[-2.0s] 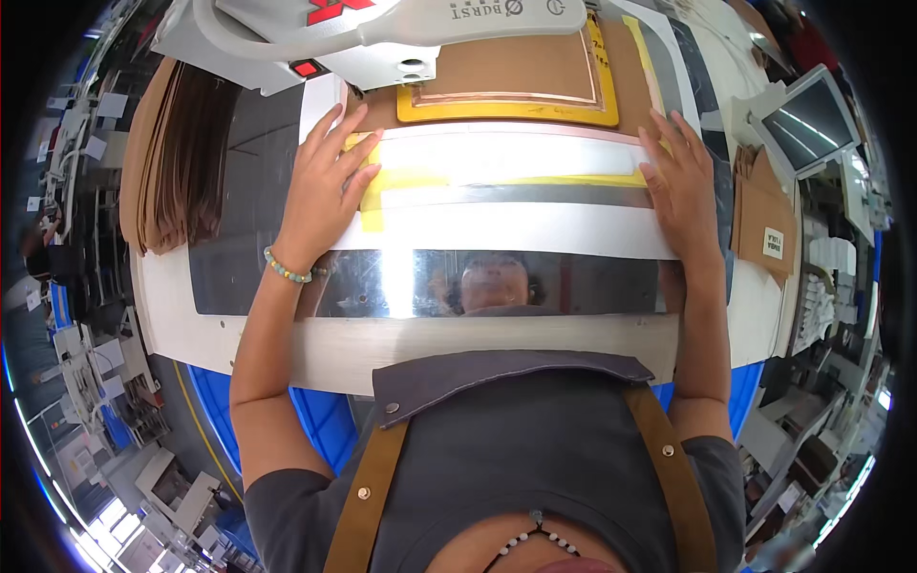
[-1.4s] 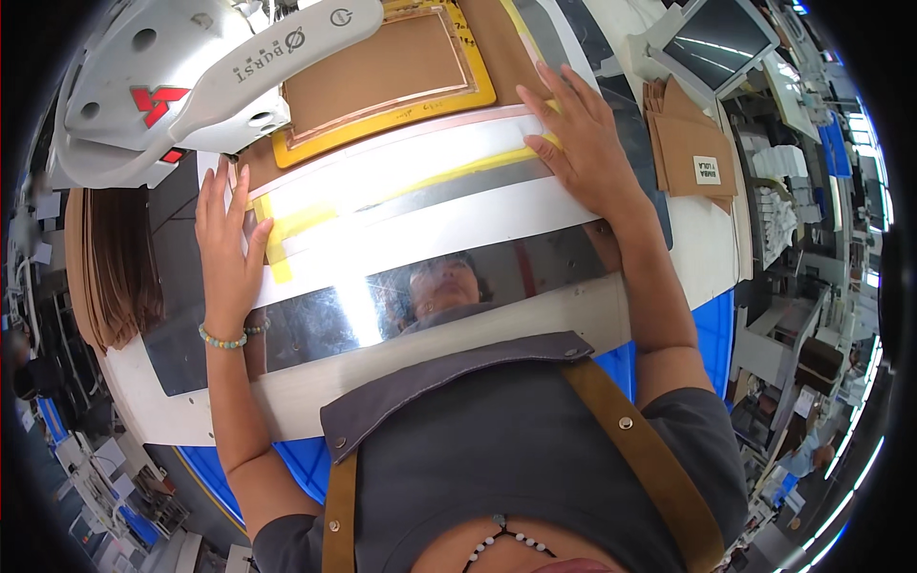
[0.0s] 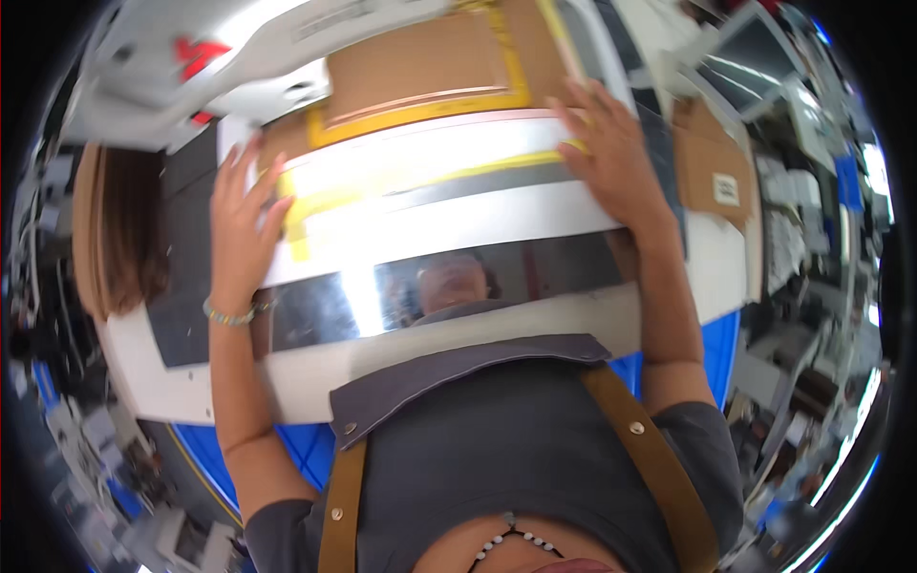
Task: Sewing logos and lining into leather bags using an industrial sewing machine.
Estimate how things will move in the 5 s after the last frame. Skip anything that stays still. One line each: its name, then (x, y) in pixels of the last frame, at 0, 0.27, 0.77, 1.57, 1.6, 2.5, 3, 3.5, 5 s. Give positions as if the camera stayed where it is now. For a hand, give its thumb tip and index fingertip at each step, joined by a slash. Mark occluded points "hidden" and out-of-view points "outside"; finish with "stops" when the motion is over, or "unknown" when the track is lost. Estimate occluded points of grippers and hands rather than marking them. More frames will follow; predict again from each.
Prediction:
brown pocket piece with logo label: (712, 175) (712, 175) (707, 159) (391, 68) (393, 68) (391, 70) (392, 65) (403, 65) (413, 55)
left hand: (286, 190)/(291, 150) (275, 198)/(276, 159) (260, 198)/(258, 158) (302, 119)/(306, 96) (305, 116)/(310, 94) (320, 87)/(327, 65) (319, 89)/(331, 59) (306, 108)/(308, 81) (296, 80)/(307, 51)
right hand: (569, 148)/(567, 106) (640, 121)/(640, 90) (723, 165)/(730, 165) (413, 58)/(393, 58) (412, 59)/(390, 58) (395, 65)/(378, 62) (404, 59)/(394, 55) (368, 97)/(336, 101) (364, 95)/(334, 111)

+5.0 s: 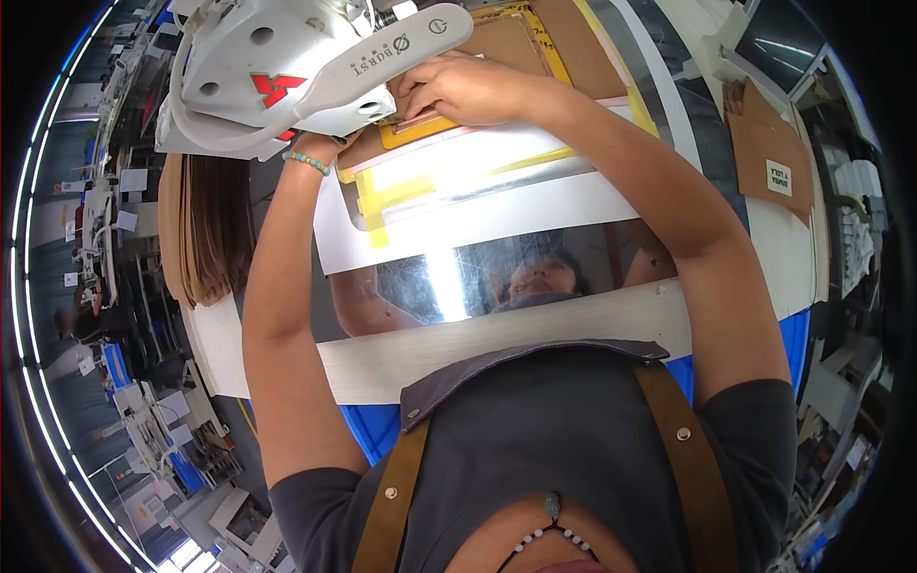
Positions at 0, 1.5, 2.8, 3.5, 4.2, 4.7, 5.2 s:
large brown lining panel: (573, 50) (486, 155) (479, 154) (462, 153) (417, 168) (394, 175) (383, 176)
brown pocket piece with logo label: (473, 64) (487, 144) (489, 142) (464, 148) (416, 160) (390, 170) (383, 164)
yellow sewing template frame on white base: (466, 117) (503, 199) (511, 200) (485, 202) (438, 214) (410, 222) (402, 219)
left hand: (367, 94)/(373, 68) (337, 161)/(343, 151) (461, 182)/(463, 138) (478, 173)/(464, 133) (467, 163)/(459, 128) (443, 159)/(444, 123) (422, 214)/(431, 181)
right hand: (432, 105)/(407, 121) (445, 140)/(426, 144) (577, 120)/(548, 98) (556, 117)/(523, 102) (509, 128)/(480, 116) (517, 139)/(483, 129) (492, 188)/(460, 179)

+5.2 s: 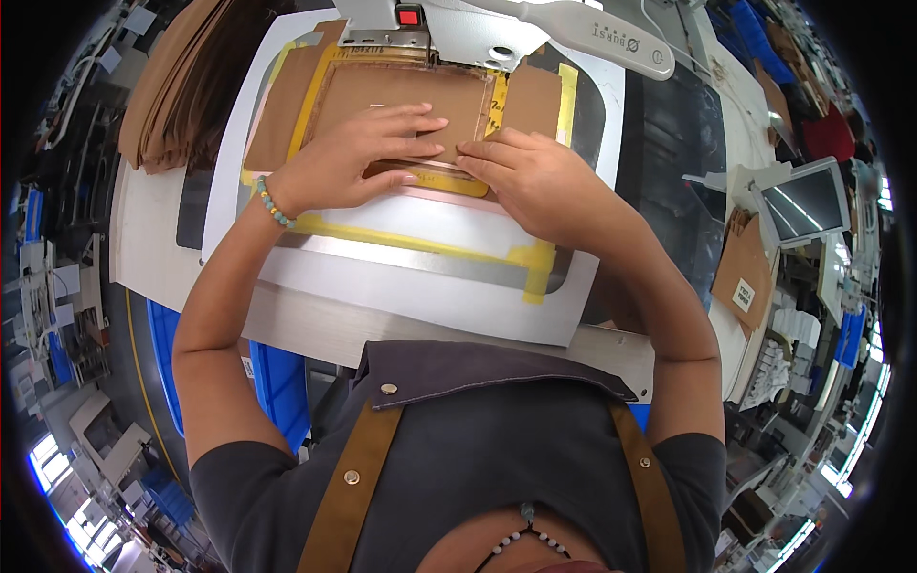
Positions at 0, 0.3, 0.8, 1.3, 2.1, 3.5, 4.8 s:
large brown lining panel: (401, 122) (401, 116) (403, 113) (404, 85) (418, 63) (517, 93) (264, 184)
brown pocket piece with logo label: (401, 112) (401, 111) (403, 103) (402, 78) (404, 58) (528, 77) (249, 203)
yellow sewing template frame on white base: (390, 175) (391, 174) (391, 166) (395, 131) (403, 91) (540, 123) (540, 123)
left hand: (411, 179)/(436, 152) (416, 189)/(445, 160) (424, 173)/(451, 152) (429, 140)/(458, 117) (413, 88)/(419, 67) (406, 63)/(387, 62) (176, 265)/(175, 264)
right hand: (493, 187)/(468, 164) (496, 192)/(465, 170) (493, 190)/(465, 167) (536, 171)/(509, 147) (540, 164)/(525, 148) (522, 158)/(523, 150) (528, 160)/(527, 138)

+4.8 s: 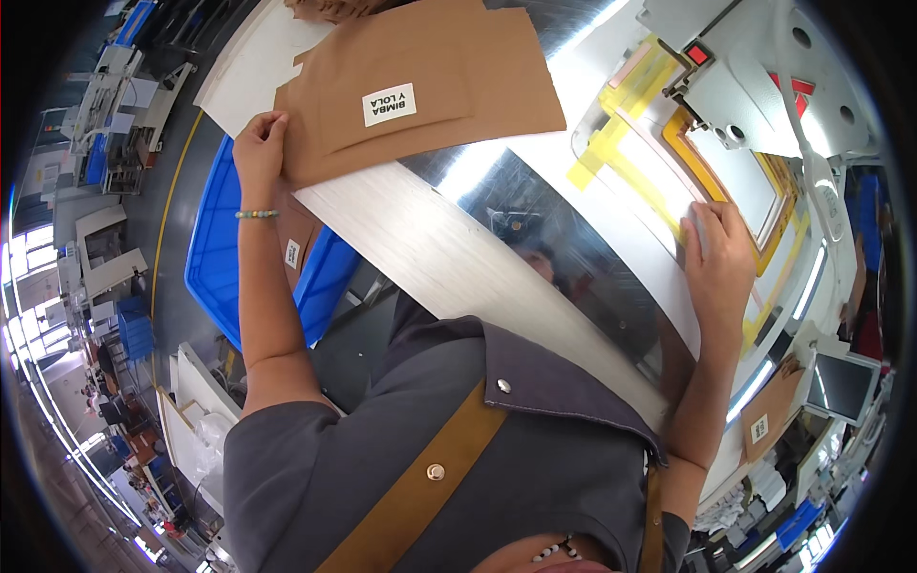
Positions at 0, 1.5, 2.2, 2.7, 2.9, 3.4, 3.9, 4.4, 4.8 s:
left hand: (283, 114)/(281, 114) (680, 210)/(700, 189) (643, 156)/(653, 136) (652, 200)/(656, 138) (651, 197)/(657, 139) (637, 181)/(651, 138) (641, 187)/(651, 138) (640, 185)/(647, 134) (557, 13)/outside
right hand: (690, 225)/(699, 207) (700, 221)/(706, 222) (775, 198)/(775, 191) (718, 170)/(708, 163) (720, 175)/(715, 168) (749, 234)/(749, 234) (752, 238)/(747, 243) (757, 239)/(753, 239) (622, 488)/(620, 478)

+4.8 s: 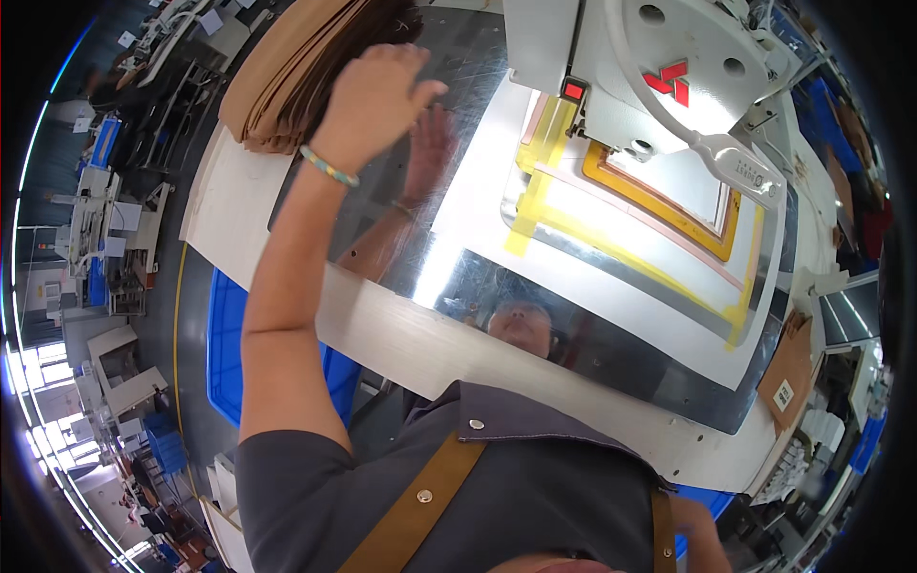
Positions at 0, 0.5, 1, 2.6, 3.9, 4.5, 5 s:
large brown lining panel: hidden (304, 22) (305, 4) (646, 167) (677, 177) (766, 246) (766, 246)
left hand: (434, 85)/(420, 51) (301, 35)/(300, 35) (288, 20)/(287, 19) (496, 153)/(516, 137) (512, 183)/(532, 145) (525, 195)/(544, 156) (512, 181)/(536, 147)
right hand: (650, 498)/(647, 489) (639, 515)/(640, 504) (635, 524)/(640, 511) (713, 275)/(715, 273) (717, 299)/(737, 263) (722, 303)/(736, 268) (742, 307)/(763, 278)

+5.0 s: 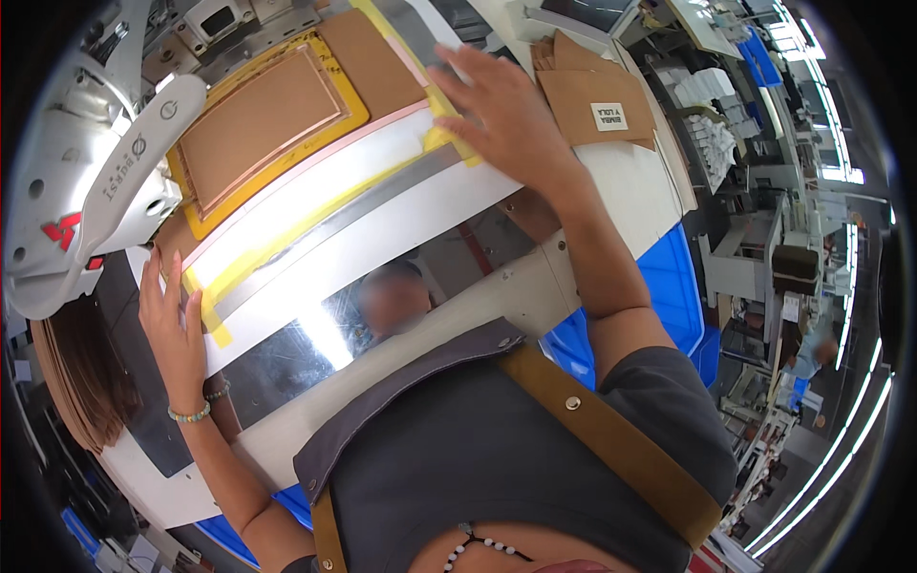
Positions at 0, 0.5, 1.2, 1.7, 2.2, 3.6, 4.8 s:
brown pocket piece with logo label: (595, 107) (596, 95) (242, 136) (243, 138) (244, 132) (264, 121) (267, 114)
left hand: (191, 290)/(174, 252) (173, 301)/(156, 266) (174, 250)/(165, 222) (184, 204)/(194, 168) (183, 206)/(187, 177) (198, 202)/(185, 166) (179, 210)/(172, 185)
right hand: (442, 118)/(432, 71) (618, 110)/(625, 101) (247, 122)/(239, 130) (252, 129)/(248, 130) (252, 129)/(240, 127) (239, 182)/(207, 206) (234, 175)/(212, 192)

